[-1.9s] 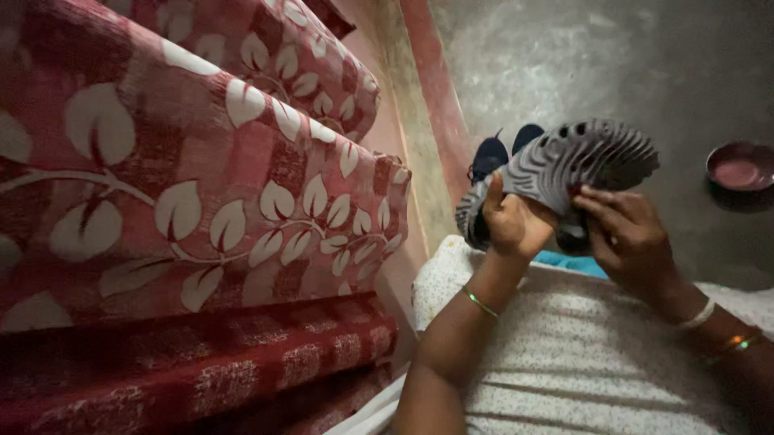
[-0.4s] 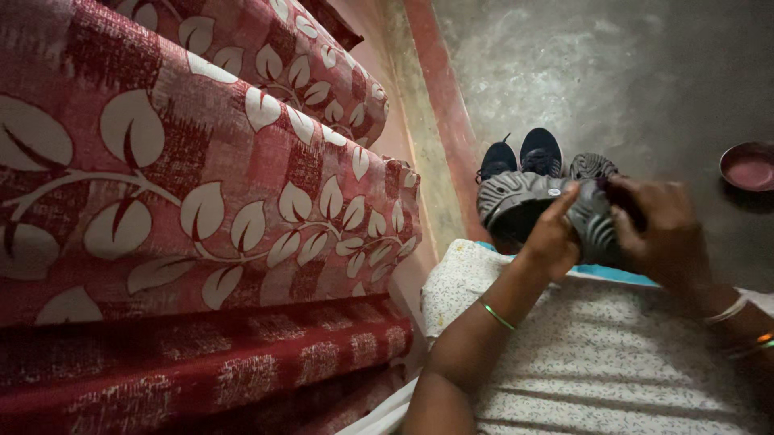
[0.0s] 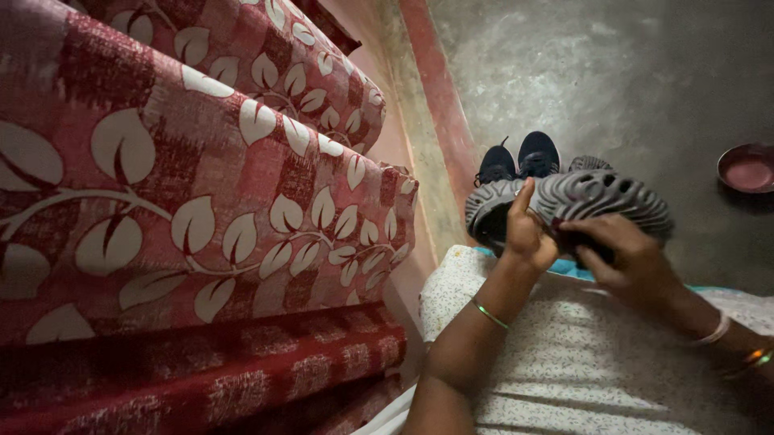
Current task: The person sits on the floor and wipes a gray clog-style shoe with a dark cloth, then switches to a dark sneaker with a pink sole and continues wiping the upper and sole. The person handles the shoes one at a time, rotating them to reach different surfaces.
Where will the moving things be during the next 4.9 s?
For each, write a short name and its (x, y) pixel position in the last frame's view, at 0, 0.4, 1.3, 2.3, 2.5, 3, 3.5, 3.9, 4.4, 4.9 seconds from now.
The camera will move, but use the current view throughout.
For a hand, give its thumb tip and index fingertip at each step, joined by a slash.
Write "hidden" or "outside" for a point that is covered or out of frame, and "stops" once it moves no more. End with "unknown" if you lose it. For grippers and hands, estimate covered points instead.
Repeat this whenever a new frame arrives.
gray ridged clog: (568, 208) (582, 222) (588, 220) (574, 218) (577, 218) (577, 212) (565, 207) (564, 209) (561, 201) (571, 186)
dark maroon cloth: (578, 239) (629, 200) (632, 194) (616, 192) (620, 190) (568, 207) (628, 187) (631, 182) (585, 214) (687, 180)
left hand: (530, 180)/(569, 178) (570, 191)/(606, 196) (581, 198)/(610, 208) (535, 184)/(569, 196) (541, 192)/(566, 207) (509, 182)/(578, 180) (509, 174)/(567, 169) (522, 173)/(566, 166) (502, 175)/(551, 165) (488, 172)/(547, 156)
right hand: (582, 247)/(571, 223) (626, 211)/(624, 185) (635, 204)/(629, 180) (629, 212)/(618, 193) (622, 211)/(619, 190) (583, 247)/(564, 222) (635, 215)/(629, 194) (633, 208)/(625, 183) (593, 242)/(580, 218) (685, 195)/(685, 165)

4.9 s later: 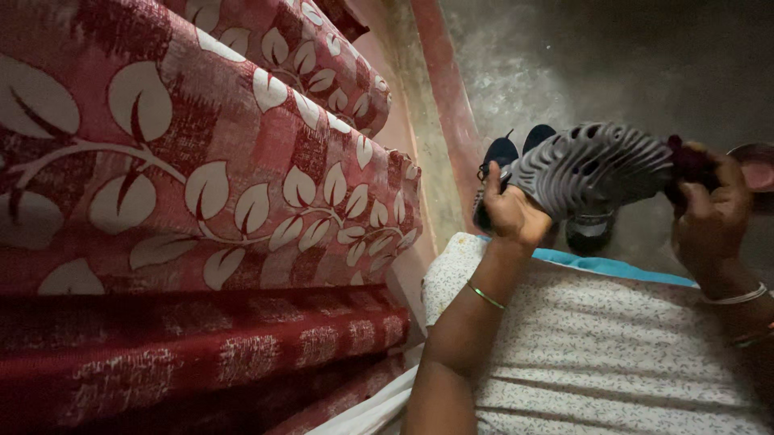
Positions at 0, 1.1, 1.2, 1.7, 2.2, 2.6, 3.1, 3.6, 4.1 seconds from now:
gray ridged clog: (574, 173) (592, 176) (594, 173) (603, 173) (585, 173) (597, 168) (594, 173) (586, 171) (598, 176)
dark maroon cloth: (689, 167) (729, 153) (726, 148) (735, 137) (623, 176) (700, 147) (714, 159) (661, 184) (693, 147)
left hand: (492, 157)/(551, 143) (605, 255)/(603, 232) (609, 249)/(604, 235) (609, 242)/(590, 248) (592, 226)/(603, 219) (556, 203)/(566, 220) (599, 233)/(614, 220) (628, 247)/(622, 202) (614, 226)/(606, 238)
right hand: (687, 182)/(688, 151) (723, 161)/(730, 133) (709, 169)/(728, 142) (701, 169)/(711, 145) (639, 199)/(619, 183) (685, 164)/(696, 139) (693, 160)/(705, 147) (645, 186)/(664, 172) (677, 164)/(689, 142)

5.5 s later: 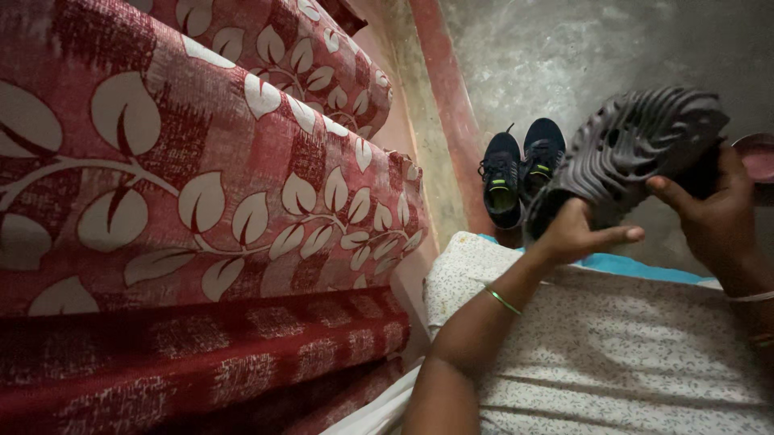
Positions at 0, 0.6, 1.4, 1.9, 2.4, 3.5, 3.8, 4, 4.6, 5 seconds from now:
gray ridged clog: (622, 160) (600, 180) (602, 184) (584, 182) (608, 179) (588, 177) (573, 169) (590, 171) (597, 178) (594, 177)
dark maroon cloth: (701, 175) (660, 180) (678, 173) (626, 192) (672, 173) (637, 183) (611, 196) (629, 189) (650, 169) (614, 198)
left hand: (608, 213)/(611, 215) (619, 239)/(611, 252) (610, 246)/(608, 251) (615, 231)/(598, 247) (548, 205)/(611, 201) (531, 195)/(598, 171) (545, 198)/(585, 192) (566, 204)/(577, 209) (592, 217)/(621, 205) (593, 213)/(625, 195)
right hand: (648, 180)/(676, 160) (648, 194)/(666, 155) (666, 181)/(677, 163) (627, 202)/(626, 192) (662, 177)/(671, 167) (632, 192)/(638, 178) (611, 206)/(607, 196) (640, 193)/(641, 181) (638, 189)/(650, 158) (625, 218)/(619, 195)

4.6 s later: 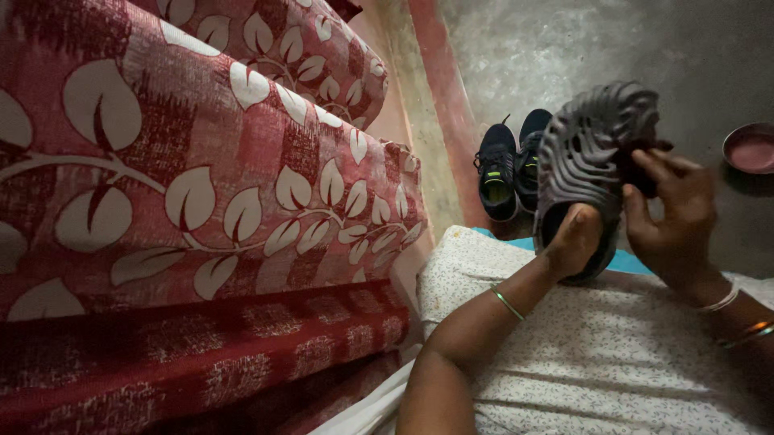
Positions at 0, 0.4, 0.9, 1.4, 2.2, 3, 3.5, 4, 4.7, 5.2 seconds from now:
gray ridged clog: (589, 173) (586, 173) (594, 171) (577, 170) (588, 158) (582, 181) (565, 183) (572, 173) (549, 174) (537, 176)
dark maroon cloth: (641, 164) (606, 194) (653, 169) (620, 187) (657, 175) (656, 172) (664, 166) (628, 176) (647, 168) (662, 161)
left hand: (583, 212)/(613, 200) (584, 208)/(617, 190) (580, 208)/(614, 196) (577, 204)/(613, 179) (624, 278)/(632, 218) (544, 187)/(571, 192) (512, 191)/(548, 182) (528, 178)/(558, 173) (497, 164)/(529, 149) (519, 165)/(529, 154)
right hand: (629, 184)/(641, 153) (616, 213)/(610, 191) (636, 186)/(657, 160) (607, 221)/(615, 177) (644, 205)/(665, 160) (633, 206)/(647, 156) (680, 166)/(664, 145) (638, 191)/(632, 172) (619, 197)/(606, 192) (691, 167)/(675, 155)

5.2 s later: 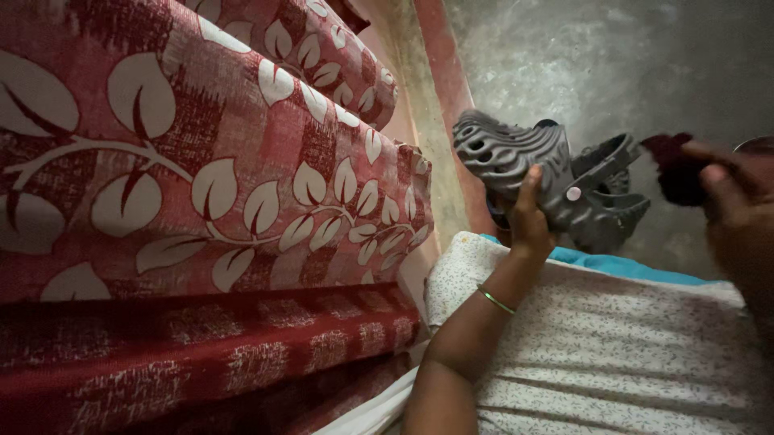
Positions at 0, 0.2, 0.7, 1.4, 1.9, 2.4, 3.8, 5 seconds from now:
gray ridged clog: (550, 181) (559, 180) (571, 176) (570, 178) (566, 181) (560, 183) (562, 177) (567, 182)
dark maroon cloth: (680, 167) (585, 214) (596, 212) (591, 218) (596, 215) (597, 216) (614, 224) (619, 210)
left hand: (531, 171)/(541, 160) (543, 173)/(537, 161) (581, 178)/(600, 181) (573, 175)/(582, 181) (553, 171)/(563, 163) (536, 166)/(553, 159) (524, 165)/(545, 150) (520, 163)/(548, 149)
right hand: (710, 172)/(693, 160) (601, 225)/(595, 210) (606, 235)/(606, 217) (596, 243)/(587, 227) (615, 244)/(600, 223) (618, 240)/(607, 226) (628, 235)/(623, 225) (623, 225)/(620, 216)

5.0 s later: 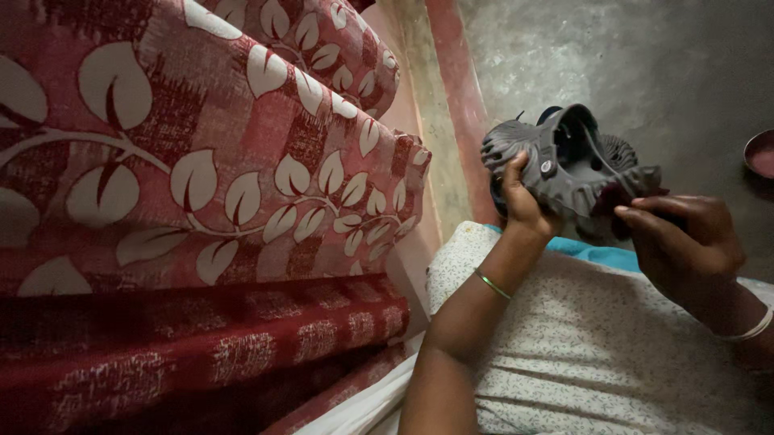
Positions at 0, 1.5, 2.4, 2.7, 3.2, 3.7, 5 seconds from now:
gray ridged clog: (568, 174) (583, 177) (579, 177) (602, 189) (562, 176) (605, 187) (607, 181)
dark maroon cloth: (619, 205) (630, 232) (645, 237) (647, 233) (643, 219) (675, 237) (687, 215)
left hand: (522, 153)/(552, 139) (536, 156)/(575, 142) (524, 159)/(561, 145) (548, 161)/(587, 153) (514, 157)/(575, 142) (554, 159)/(594, 149) (550, 162)/(591, 151)
right hand: (622, 221)/(620, 212) (634, 257)/(623, 250) (652, 248)/(665, 239) (664, 243)/(670, 235) (659, 223)/(657, 207) (688, 243)/(690, 234) (695, 211)/(690, 200)

